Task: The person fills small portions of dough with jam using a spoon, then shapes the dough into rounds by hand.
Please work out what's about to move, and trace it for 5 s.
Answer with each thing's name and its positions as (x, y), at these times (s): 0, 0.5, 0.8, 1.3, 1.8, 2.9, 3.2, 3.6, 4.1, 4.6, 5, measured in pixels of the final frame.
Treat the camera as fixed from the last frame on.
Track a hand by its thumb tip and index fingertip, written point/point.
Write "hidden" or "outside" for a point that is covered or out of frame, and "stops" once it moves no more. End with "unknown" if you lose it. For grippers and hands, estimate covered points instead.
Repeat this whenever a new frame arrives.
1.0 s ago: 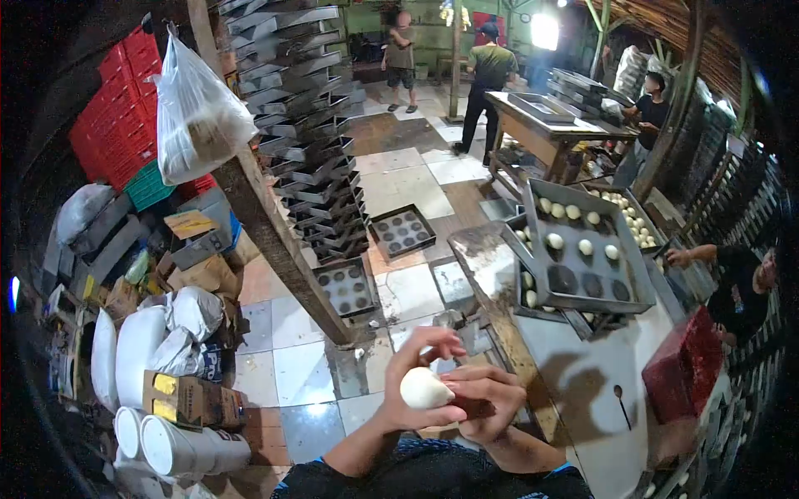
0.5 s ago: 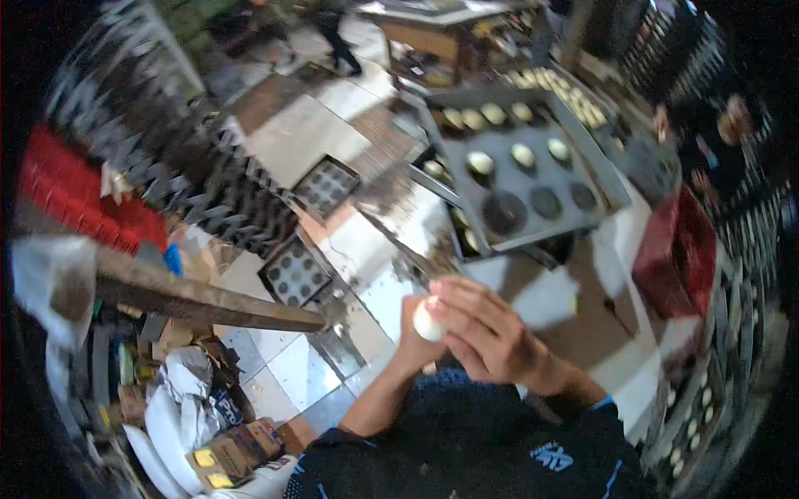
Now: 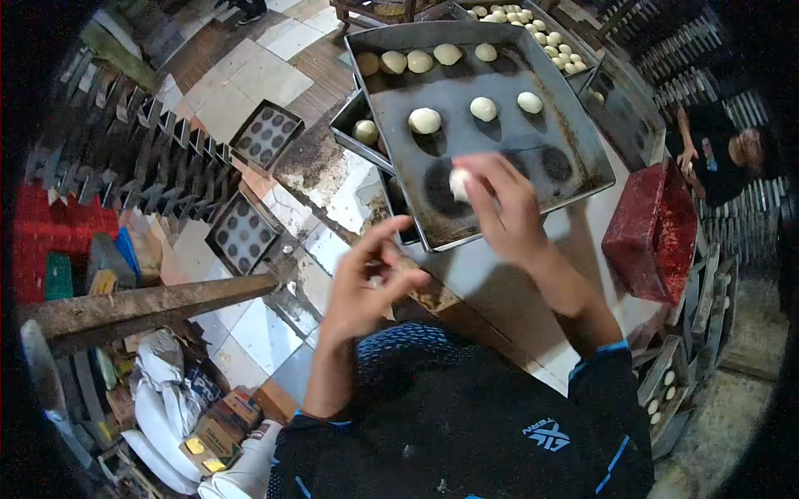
pale dough portion: (447, 54) (441, 52) (445, 61) (359, 482) (472, 490) (576, 305) (625, 335) (626, 322) (596, 287) (607, 281) (629, 279)
metal spoon: (584, 295) (584, 295) (584, 295) (584, 295) (584, 295) (595, 287) (647, 287) (706, 273) (644, 224) (656, 220) (662, 228)
left hand: (420, 275)/(406, 239) (302, 304)/(285, 296) (323, 321)/(309, 308) (368, 470)/(344, 456) (468, 491)/(458, 468) (578, 302)/(573, 285) (622, 334)/(625, 311) (628, 315)/(623, 315) (601, 279)/(585, 267) (611, 278)/(596, 262) (632, 277)/(620, 262)
right hand: (461, 195)/(460, 173) (444, 63)/(446, 39) (458, 66)/(442, 59) (374, 488)/(358, 473) (482, 479)/(472, 464) (599, 308)/(599, 303) (627, 308)/(632, 295) (701, 282)/(701, 274) (649, 228)/(650, 230) (659, 229)/(658, 230) (664, 240)/(661, 241)

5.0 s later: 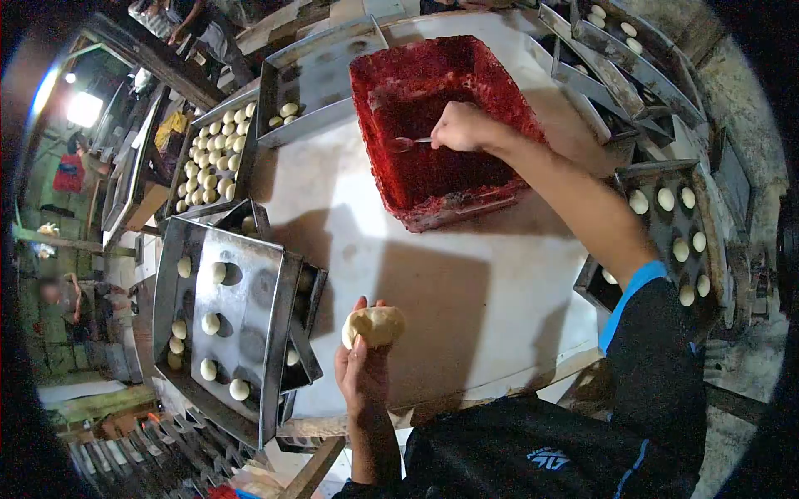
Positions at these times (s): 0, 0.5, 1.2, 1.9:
pale dough portion: (375, 327) (364, 337) (374, 273) (384, 317)
metal spoon: (413, 142) (413, 175) (412, 240) (497, 294)
left hand: (358, 338)/(364, 306) (348, 347)/(348, 319) (343, 280)/(359, 256) (359, 327)/(368, 300)
right hand: (434, 144)/(438, 146) (402, 156)/(409, 142) (459, 249)/(448, 237) (434, 307)/(426, 292)

